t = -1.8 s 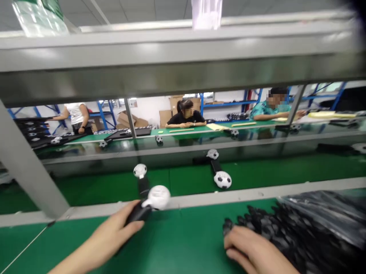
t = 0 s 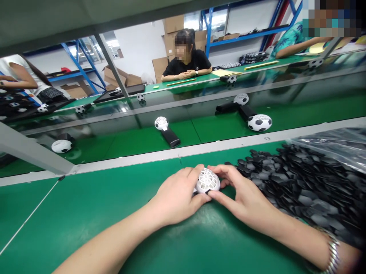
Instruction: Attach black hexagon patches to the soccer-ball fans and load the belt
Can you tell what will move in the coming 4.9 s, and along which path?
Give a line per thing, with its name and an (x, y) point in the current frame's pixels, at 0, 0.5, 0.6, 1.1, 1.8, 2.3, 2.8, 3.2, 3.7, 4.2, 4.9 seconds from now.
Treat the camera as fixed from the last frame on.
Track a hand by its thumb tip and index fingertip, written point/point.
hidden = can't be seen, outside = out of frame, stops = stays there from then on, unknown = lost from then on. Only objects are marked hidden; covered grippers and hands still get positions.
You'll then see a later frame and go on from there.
soccer-ball fan with black handle: (204, 183) (196, 180) (195, 180) (194, 182) (195, 178) (203, 185) (201, 185) (201, 184) (201, 183) (203, 183) (197, 173)
small black patch: (208, 193) (197, 192) (196, 192) (193, 195) (193, 191) hidden hidden hidden hidden hidden hidden
small black patch: hidden hidden hidden (215, 195) (209, 190) (205, 207) (195, 203) (192, 200) (195, 200) (194, 200) (186, 187)
small black patch: hidden hidden hidden hidden hidden hidden hidden (222, 181) (211, 203) (210, 202) (199, 190)
left hand: (210, 196)/(205, 168) (185, 186)/(203, 166) (184, 186)/(203, 166) (181, 186)/(206, 168) (210, 200)/(208, 173) (212, 219)/(213, 177) (202, 211)/(213, 186) (203, 212)/(214, 179) (216, 215)/(217, 179) (212, 210)/(220, 180) (203, 198)/(206, 171)
right hand: (211, 190)/(208, 173) (219, 190)/(214, 189) (220, 187)/(215, 189) (219, 191)/(214, 197) (211, 190)/(205, 176) (228, 167)/(223, 167) (234, 171)/(229, 172) (226, 181)/(223, 186) (217, 201)/(213, 207) (213, 197)/(211, 185) (221, 170)/(216, 172)

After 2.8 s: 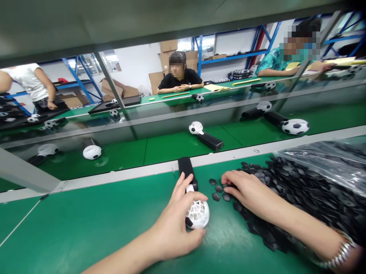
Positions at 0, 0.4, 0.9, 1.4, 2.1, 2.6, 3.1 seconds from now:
soccer-ball fan with black handle: (194, 204) (196, 202) (196, 201) (197, 201) (191, 190) (195, 194) (197, 200)
small black patch: (189, 222) (186, 219) (189, 219) (188, 219) (179, 204) hidden hidden
small black patch: hidden (216, 197) (205, 223) (205, 221) (193, 207) (186, 211) (185, 216)
left hand: (196, 231)/(207, 203) (197, 233)/(207, 196) (211, 237)/(210, 196) (207, 231)/(213, 197) (198, 216)/(199, 187) (195, 220)/(200, 192) (195, 226)/(204, 198)
right hand: (228, 186)/(223, 186) (220, 197)/(217, 203) (211, 220)/(207, 228) (208, 216)/(205, 202) (215, 184)/(210, 186) (223, 188)/(214, 190) (215, 202)/(203, 202)

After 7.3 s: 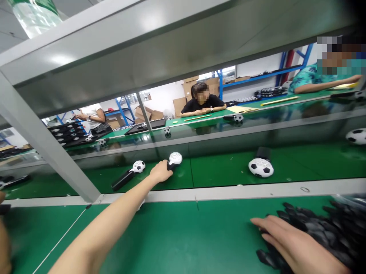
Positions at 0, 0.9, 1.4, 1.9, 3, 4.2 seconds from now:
soccer-ball fan with black handle: (174, 161) (222, 231) (228, 240) (231, 244) (218, 232) (218, 233)
small black patch: hidden (245, 253) (237, 262) (238, 261) (219, 247) hidden
left hand: (172, 171)/(170, 165) (223, 250)/(222, 204) (243, 270)/(227, 213) (241, 265)/(237, 225) (205, 236)/(224, 215) (237, 271)/(230, 217)
right hand: (265, 230)/(253, 223) (249, 249)/(240, 255) (240, 260)/outside (241, 255)/(230, 224) (261, 250)/(256, 254) (250, 254)/(244, 253)

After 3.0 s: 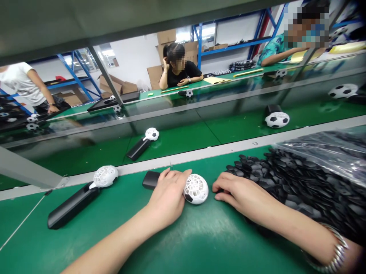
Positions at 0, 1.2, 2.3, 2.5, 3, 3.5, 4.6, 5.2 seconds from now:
soccer-ball fan with black handle: (189, 187) (188, 188) (189, 189) (189, 190) (189, 188) (189, 189) (195, 191) (193, 188)
small black patch: hidden (206, 196) (209, 195) (209, 197) (203, 200) (202, 200) (192, 206) (187, 202)
left hand: (177, 193)/(194, 174) (201, 210)/(198, 174) (201, 210)/(199, 175) (201, 213)/(199, 175) (205, 208)/(200, 176) (207, 206)/(200, 179) (205, 220)/(209, 186) (203, 214)/(206, 179)
right hand: (220, 192)/(216, 196) (211, 197)/(207, 197) (212, 193)/(209, 199) (213, 195)/(213, 200) (206, 197)/(208, 200) (204, 198)/(210, 196) (225, 186)/(212, 183) (208, 199)/(210, 205)

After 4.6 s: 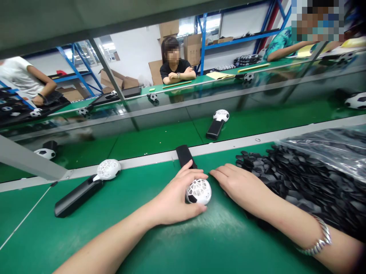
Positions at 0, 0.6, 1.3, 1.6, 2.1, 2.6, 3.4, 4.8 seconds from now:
soccer-ball fan with black handle: (196, 184) (193, 181) (195, 181) (197, 185) (197, 176) (197, 178) (199, 182) (199, 183)
small black patch: hidden (205, 193) (202, 195) (205, 197) (188, 189) (188, 192) (187, 194) (189, 195)
small black patch: hidden hidden hidden hidden hidden hidden (208, 183) (202, 192)
left hand: (204, 211)/(209, 180) (203, 206)/(207, 173) (204, 201)/(209, 181) (214, 215)/(209, 182) (191, 198)/(200, 171) (194, 200)/(201, 175) (198, 203)/(204, 179) (201, 200)/(206, 184)
right hand: (225, 180)/(212, 177) (209, 192)/(210, 197) (204, 193)/(209, 196) (218, 192)/(222, 187) (224, 189)/(221, 188) (235, 196)/(220, 199) (221, 187)/(213, 193) (204, 188)/(210, 194)

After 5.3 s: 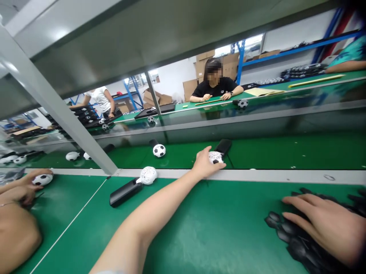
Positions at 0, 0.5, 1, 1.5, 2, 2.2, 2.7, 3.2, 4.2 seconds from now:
soccer-ball fan with black handle: (218, 155) (232, 157) stops
soccer-ball fan with black handle: (138, 183) (147, 181) (235, 203) (235, 209) stops
left hand: (227, 164)/(214, 148) (150, 189)/(151, 168) (236, 217)/(230, 182) (236, 224)/(229, 189) (240, 232)/(240, 188) (239, 228)/(238, 188) (249, 230)/(240, 189) (246, 226)/(239, 189) (245, 226)/(240, 190)

